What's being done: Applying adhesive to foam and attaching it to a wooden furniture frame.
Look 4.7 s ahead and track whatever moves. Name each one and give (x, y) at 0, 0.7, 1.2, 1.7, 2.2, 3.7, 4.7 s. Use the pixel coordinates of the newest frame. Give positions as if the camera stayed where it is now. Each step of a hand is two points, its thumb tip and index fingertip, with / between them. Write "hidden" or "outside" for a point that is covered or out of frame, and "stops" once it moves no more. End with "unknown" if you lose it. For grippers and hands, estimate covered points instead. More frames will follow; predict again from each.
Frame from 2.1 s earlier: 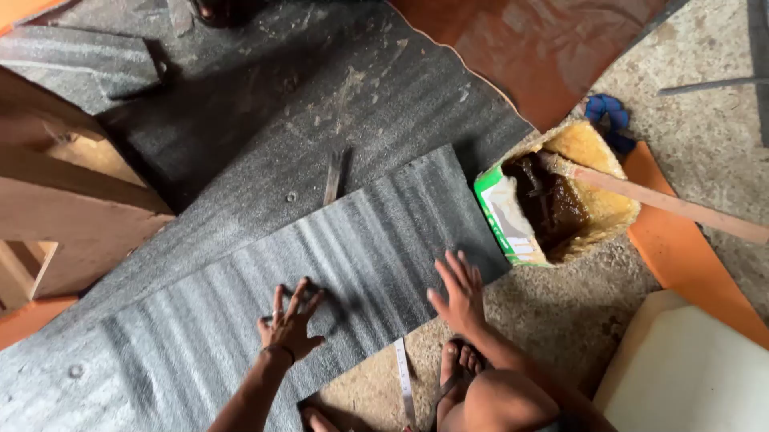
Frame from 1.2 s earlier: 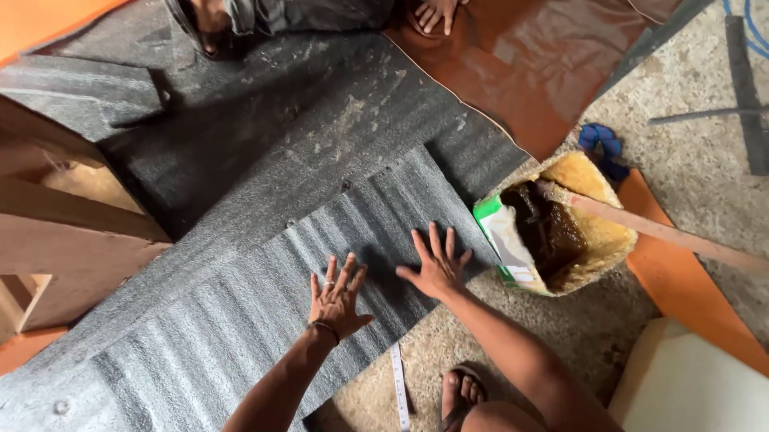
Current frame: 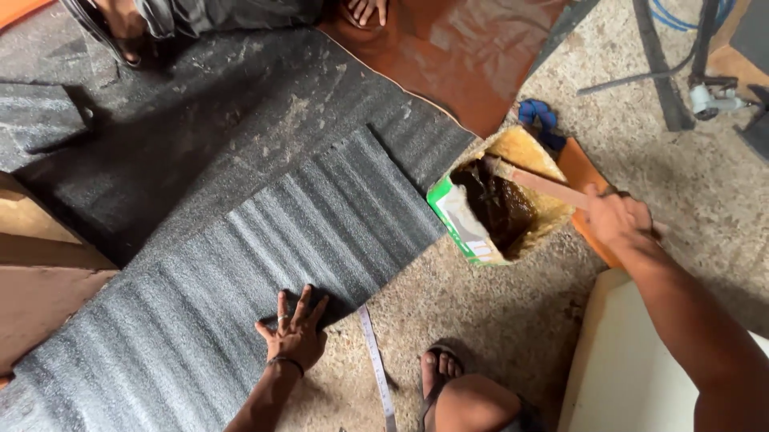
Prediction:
wooden glue applicator stick: (571, 196) (548, 217) (530, 227) (531, 227) (537, 226) (387, 240) (430, 246)
left hand: (320, 336)/(324, 297) (322, 329)/(326, 294) (323, 328)/(324, 291) (323, 331)/(323, 294) (326, 335)/(322, 296) (311, 315)/(297, 271) (316, 315)/(304, 265)
right hand: (592, 214)/(603, 200) (552, 238)/(556, 243) (536, 246)/(515, 243) (534, 239)/(533, 246) (539, 241)/(525, 241) (408, 272)/(405, 245) (444, 281)/(442, 248)

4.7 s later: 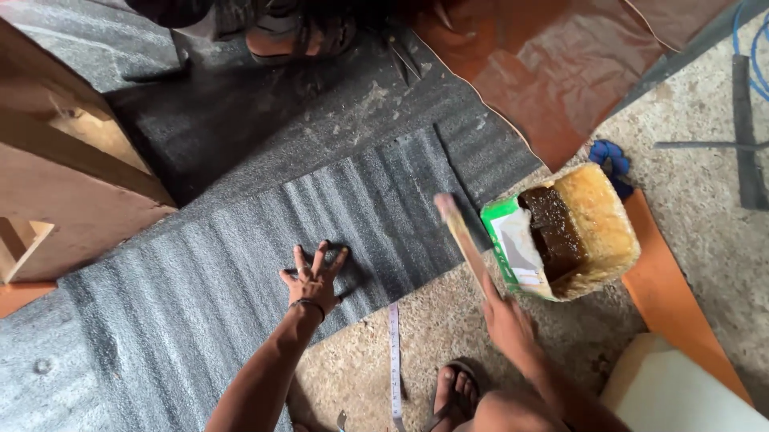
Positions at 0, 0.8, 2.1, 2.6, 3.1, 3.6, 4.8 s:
wooden glue applicator stick: (476, 264) (445, 226) (460, 226) (444, 297) (433, 292) (436, 317) (484, 296)
right hand: (482, 303)/(488, 269) (445, 255)/(449, 227) (459, 251)/(465, 220) (465, 335)/(466, 301) (449, 333)/(448, 300) (455, 364)/(453, 327) (487, 339)/(488, 311)

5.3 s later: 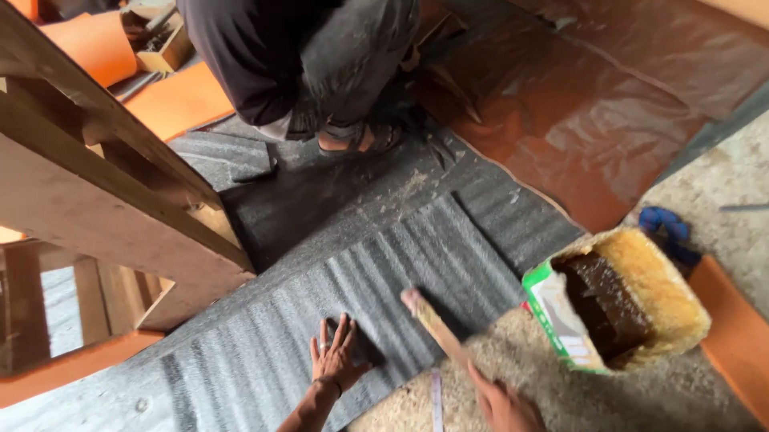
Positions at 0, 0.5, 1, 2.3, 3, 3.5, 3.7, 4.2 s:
wooden glue applicator stick: (457, 354) (433, 315) (466, 335) (527, 344) (515, 336) (458, 307) (459, 348) (481, 379)
left hand: (369, 368)/(351, 320) (365, 374)/(354, 323) (364, 370)/(354, 318) (380, 365)/(373, 315) (387, 355)/(374, 309) (381, 357)/(372, 308) stops
right hand: (483, 398)/(472, 363) (452, 336)/(434, 304) (485, 370)/(474, 334) (542, 393)/(541, 351) (524, 377)/(527, 346) (472, 337)/(466, 304) (479, 390)/(472, 354) (513, 431)/(502, 415)

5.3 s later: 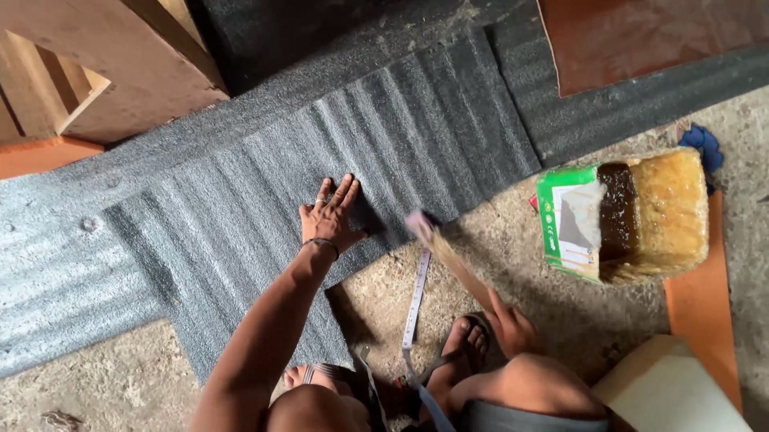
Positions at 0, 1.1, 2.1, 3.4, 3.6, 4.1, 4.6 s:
wooden glue applicator stick: (470, 282) (463, 214) (413, 198) (422, 193) (400, 157) (429, 150) (432, 180)
left hand: (365, 240)/(355, 180) (352, 241)/(353, 187) (353, 246)/(307, 179) (341, 249)/(318, 186) stops
right hand: (488, 314)/(491, 289) (469, 246)/(477, 223) (419, 212)/(422, 200) (434, 212)/(434, 183) (414, 189)/(419, 157) (432, 185)/(440, 156) (445, 216)/(450, 185)

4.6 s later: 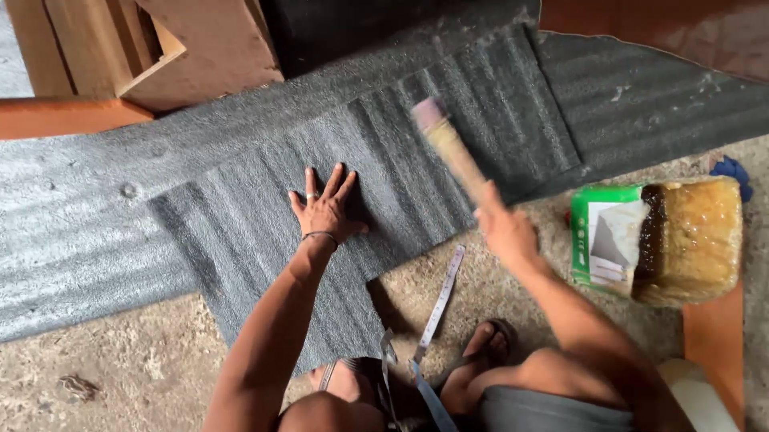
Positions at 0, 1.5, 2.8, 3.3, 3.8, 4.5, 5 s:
wooden glue applicator stick: (470, 178) (505, 271) (548, 164) (543, 139) (496, 251) (485, 292) (397, 173)
right hand: (479, 215)/(488, 185) (501, 309)/(516, 287) (552, 216)/(558, 177) (551, 194)/(553, 150) (528, 298)/(505, 269) (507, 332)/(488, 301) (428, 216)/(404, 187)

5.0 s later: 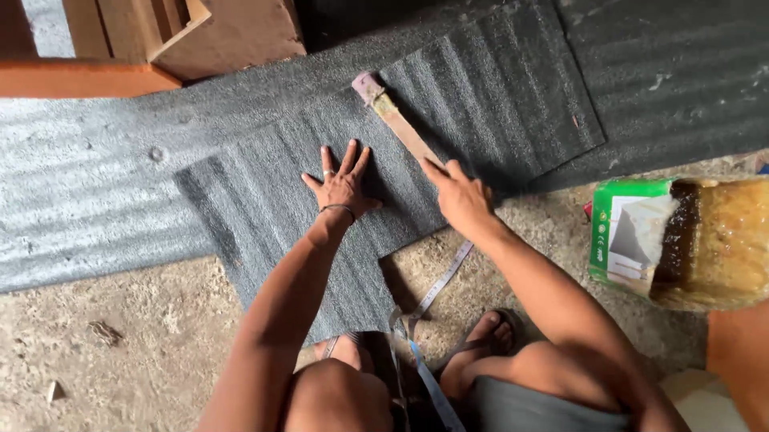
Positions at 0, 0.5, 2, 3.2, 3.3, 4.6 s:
wooden glue applicator stick: (416, 145) (466, 222) (484, 265) (557, 222) (561, 201) (587, 214)
right hand: (446, 191)/(423, 159) (505, 276)/(476, 243) (515, 307)/(492, 279) (566, 266)/(565, 225) (563, 249)/(568, 207) (570, 254)/(591, 222)

